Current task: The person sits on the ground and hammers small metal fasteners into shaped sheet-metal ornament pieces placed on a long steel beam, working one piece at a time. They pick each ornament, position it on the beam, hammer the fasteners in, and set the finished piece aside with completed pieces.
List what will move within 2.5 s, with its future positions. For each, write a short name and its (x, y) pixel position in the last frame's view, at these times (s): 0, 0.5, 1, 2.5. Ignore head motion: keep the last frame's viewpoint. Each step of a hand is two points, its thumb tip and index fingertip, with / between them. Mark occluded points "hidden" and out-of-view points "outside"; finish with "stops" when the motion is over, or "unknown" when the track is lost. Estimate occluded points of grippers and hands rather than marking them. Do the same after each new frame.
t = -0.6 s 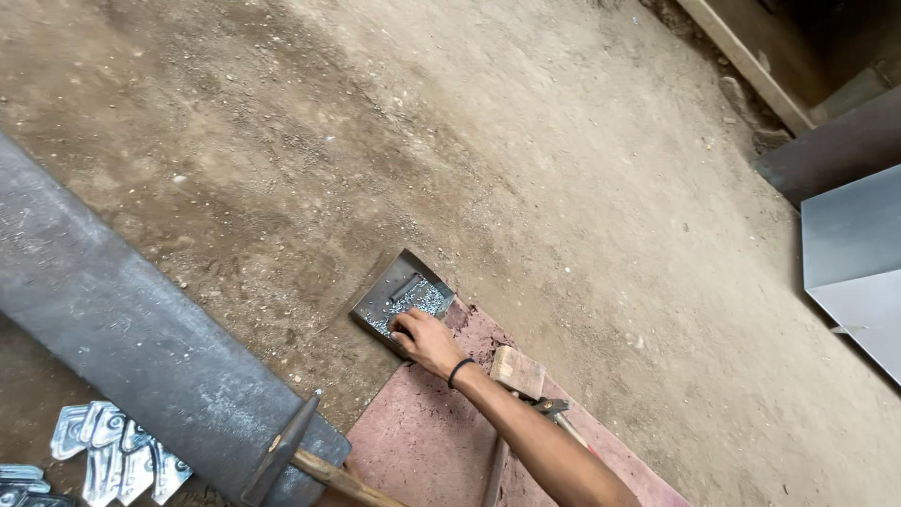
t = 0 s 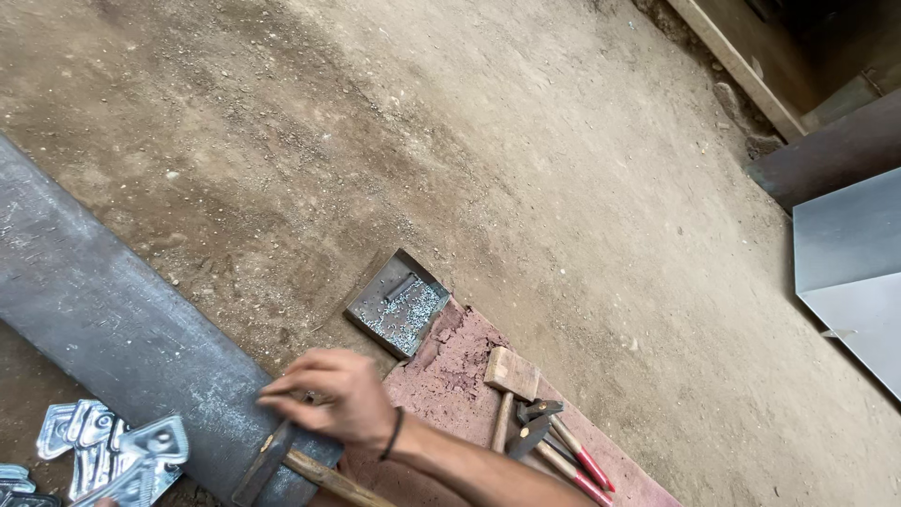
wooden-handled metal hammer: (307, 468) (307, 468) (349, 420) (331, 430)
shaped sheet-metal ornament: (141, 465) (156, 461) (186, 450) (179, 449)
left hand: (96, 461)/(81, 455) (125, 488)/(127, 483) (161, 468)/(163, 461) (148, 462)/(147, 462)
right hand: (269, 405)/(273, 394) outside/(300, 462) (397, 465)/(393, 477) (377, 476)/(392, 494)

